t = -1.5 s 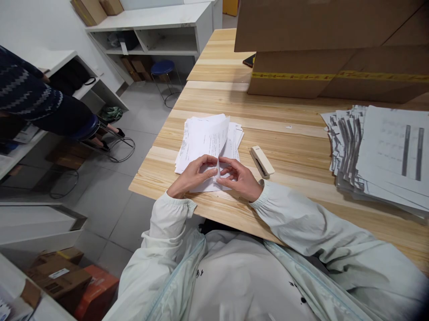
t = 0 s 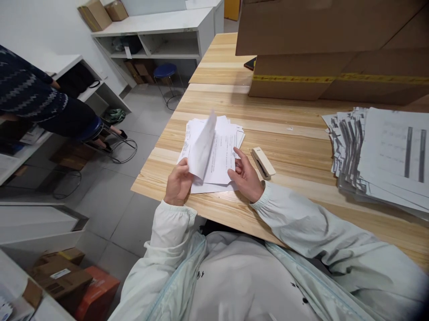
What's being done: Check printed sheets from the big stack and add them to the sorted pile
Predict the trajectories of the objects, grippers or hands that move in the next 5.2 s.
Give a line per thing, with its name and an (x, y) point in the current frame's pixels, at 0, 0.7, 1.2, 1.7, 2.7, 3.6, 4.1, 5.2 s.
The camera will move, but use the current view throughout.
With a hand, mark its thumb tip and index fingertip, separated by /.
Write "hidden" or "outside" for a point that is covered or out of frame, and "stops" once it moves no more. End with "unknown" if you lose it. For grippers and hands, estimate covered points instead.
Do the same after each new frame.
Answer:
printed sheet set with paragraph text: (212, 152) (215, 154) (214, 193) (303, 211) (249, 210) (313, 214) (295, 209) (272, 196)
cream stapler: (263, 163) (263, 163) (263, 163) (263, 163) (268, 155) (285, 149) (266, 151) (271, 151)
left hand: (190, 166)/(191, 167) (219, 185)/(220, 184) (185, 183)/(191, 168) (266, 209)/(273, 203) (231, 196)/(229, 187) (291, 195)/(291, 193) (277, 190)/(279, 188) (254, 201)/(252, 196)
right hand: (226, 169)/(231, 149) (227, 163)/(224, 166) (239, 198)/(233, 188) (310, 214)/(311, 208) (266, 155)/(258, 145) (299, 148)/(292, 137) (258, 143)/(260, 135) (307, 214)/(296, 205)

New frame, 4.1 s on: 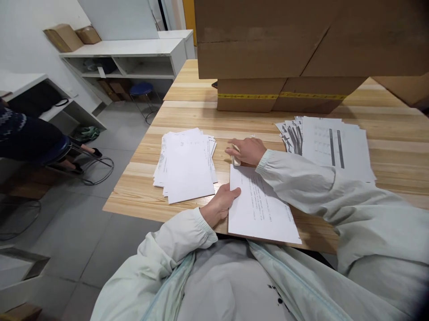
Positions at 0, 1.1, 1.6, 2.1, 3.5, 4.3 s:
printed sheet set with paragraph text: (260, 203) (237, 192) (337, 144) (321, 151) stops
left hand: (246, 189)/(248, 188) (223, 200)/(224, 197) (215, 190)/(215, 180) (197, 184)/(200, 184) (191, 177)/(188, 171) (191, 181)/(196, 178)
right hand: (227, 150)/(229, 143) (267, 205)/(261, 200) (362, 141)/(369, 135) (222, 190)/(218, 188) (202, 178)/(207, 158) (195, 175)/(205, 180)

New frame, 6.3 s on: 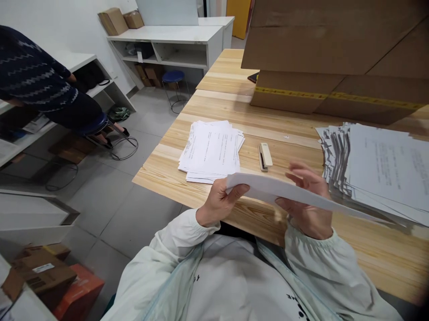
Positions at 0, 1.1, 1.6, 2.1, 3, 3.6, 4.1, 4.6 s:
sheet set with blank back: (295, 194) (327, 200) (321, 196) (295, 215) (287, 208) (268, 204) (320, 185) (384, 161)
left hand: (249, 185)/(256, 189) (281, 191)/(272, 184) (269, 198)/(257, 168) (273, 212)/(280, 207) (265, 198)/(273, 190) (243, 206)/(250, 199) (240, 188)/(248, 182) (226, 176)/(226, 168)

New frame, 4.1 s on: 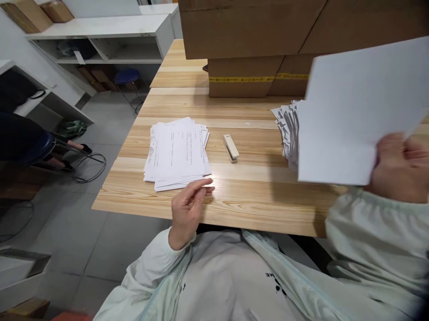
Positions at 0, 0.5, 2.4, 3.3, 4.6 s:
sheet set with blank back: (273, 168) (314, 135) stops
left hand: (205, 189)/(211, 181) (196, 177)/(195, 169) (183, 152)/(183, 153) (188, 155)/(187, 156) (192, 152)/(181, 151)

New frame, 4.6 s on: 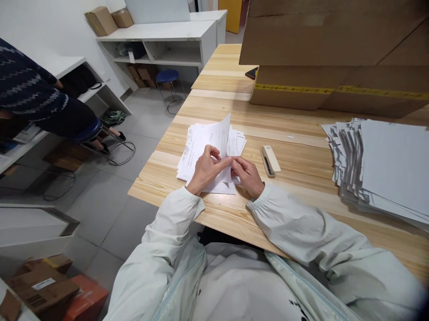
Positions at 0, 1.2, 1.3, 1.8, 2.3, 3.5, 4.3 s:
printed sheet set with sparse text: (213, 147) (217, 145) (217, 145) (219, 153) (233, 182) (236, 200) (242, 194)
left hand: (230, 158)/(218, 154) (221, 157)/(220, 155) (221, 157)/(221, 155) (223, 156)/(222, 150) (210, 176)/(196, 157) (210, 187)/(205, 175) (213, 189)/(191, 169)
right hand: (230, 160)/(224, 163) (223, 169)/(221, 162) (223, 169)/(221, 162) (225, 163)/(231, 149) (257, 197)/(256, 170) (254, 199)/(254, 196) unknown

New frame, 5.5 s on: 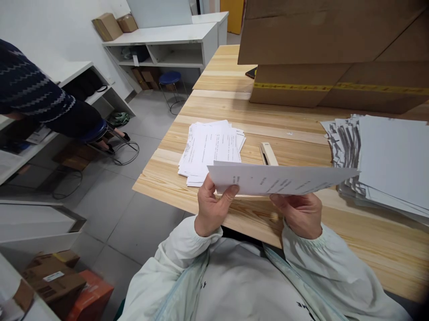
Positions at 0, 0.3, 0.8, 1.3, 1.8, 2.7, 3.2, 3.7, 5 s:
printed sheet set with sparse text: (275, 179) (275, 179) (283, 195) (307, 214) (313, 209) (304, 226) (413, 165) stops
left hand: (236, 186)/(230, 177) (238, 186)/(232, 177) (250, 206)/(237, 177) (284, 217)/(292, 210) (276, 205)/(285, 198) (270, 215)/(278, 206) (270, 216)/(274, 205) (225, 180)/(224, 167) (214, 166)/(216, 170)
right hand: (270, 195)/(275, 188) (269, 195)/(273, 189) (297, 205)/(309, 185) (327, 206)/(320, 197) (406, 204)/(379, 179) (271, 145)/(271, 129) (418, 201)/(422, 224) (389, 188)/(391, 176) (242, 168)/(237, 162)

